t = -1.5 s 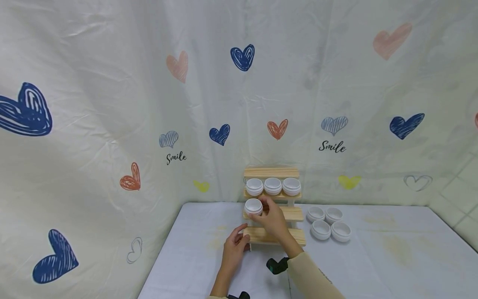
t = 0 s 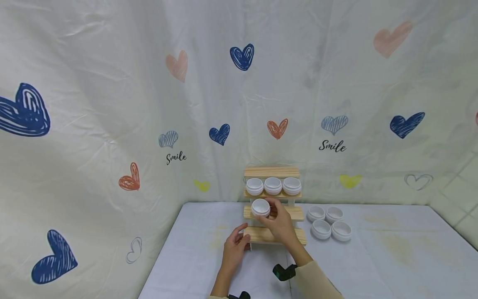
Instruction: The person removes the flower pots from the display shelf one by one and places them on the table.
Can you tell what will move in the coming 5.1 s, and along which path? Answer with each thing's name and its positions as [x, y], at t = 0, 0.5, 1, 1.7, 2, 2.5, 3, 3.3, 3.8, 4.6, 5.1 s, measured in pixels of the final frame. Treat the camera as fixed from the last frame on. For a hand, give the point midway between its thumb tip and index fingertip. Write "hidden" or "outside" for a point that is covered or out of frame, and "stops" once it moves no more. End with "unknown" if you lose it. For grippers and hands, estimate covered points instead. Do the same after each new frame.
small white ceramic flower pot: [261, 208] [265, 212] [269, 215] [284, 225] [292, 229] [300, 233] [306, 233] [310, 232] [321, 233] [327, 238] [326, 244]
right hand: [267, 209] [272, 213] [274, 216] [291, 225] [298, 229] [306, 234] [313, 233] [318, 233] [327, 233] [335, 239] [334, 245]

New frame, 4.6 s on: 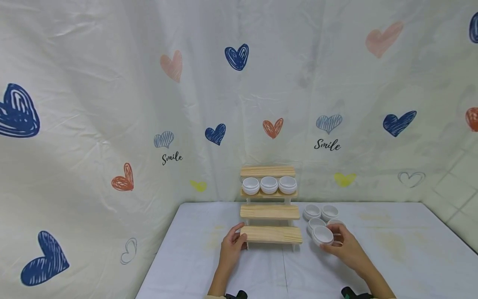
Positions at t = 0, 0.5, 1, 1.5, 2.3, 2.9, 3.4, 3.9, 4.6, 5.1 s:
right hand: [330, 237] [330, 243] [330, 246] [330, 246] [331, 246] [331, 247] [334, 244] [338, 231] [322, 215] [307, 194]

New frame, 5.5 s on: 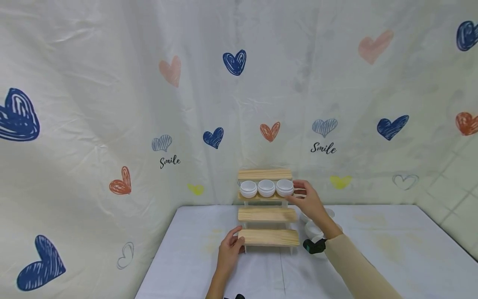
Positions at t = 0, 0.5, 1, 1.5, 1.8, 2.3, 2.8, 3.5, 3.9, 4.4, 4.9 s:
small white ceramic flower pot: [285, 188] [285, 188] [285, 188] [286, 189] [288, 190] [289, 191] [296, 199] [306, 210] [314, 215] [323, 224] [332, 233]
right hand: [296, 188] [293, 186] [291, 187] [293, 188] [294, 189] [294, 191] [303, 197] [312, 208] [320, 213] [328, 222] [338, 233]

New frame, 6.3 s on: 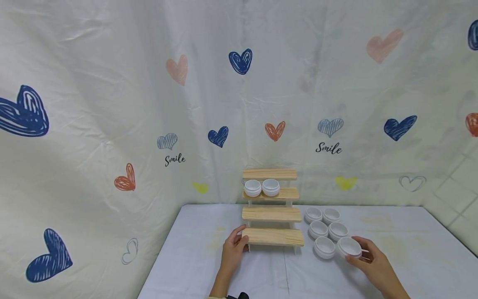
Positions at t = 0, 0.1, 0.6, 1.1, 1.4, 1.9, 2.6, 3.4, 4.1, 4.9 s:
right hand: [355, 247] [356, 247] [356, 248] [355, 249] [355, 248] [354, 250] [354, 250] [354, 249] [354, 248] [327, 217]

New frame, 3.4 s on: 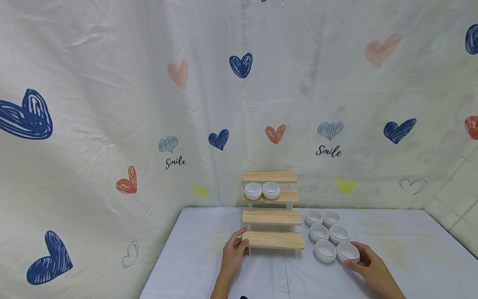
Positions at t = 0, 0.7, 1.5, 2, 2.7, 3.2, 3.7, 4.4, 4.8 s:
right hand: [355, 252] [355, 251] [327, 219] [291, 194] [280, 186] [279, 188] stops

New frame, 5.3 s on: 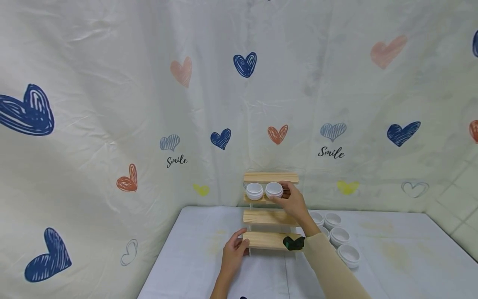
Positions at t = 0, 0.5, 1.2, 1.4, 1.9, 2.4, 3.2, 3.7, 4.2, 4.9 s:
small white ceramic flower pot: [274, 190] [275, 190] [280, 193] [280, 195] [284, 202] [291, 210] [299, 216] [306, 224] [313, 232] [318, 244]
right hand: [280, 190] [282, 189] [285, 192] [287, 194] [291, 203] [297, 211] [305, 217] [312, 224] [319, 233] [324, 242]

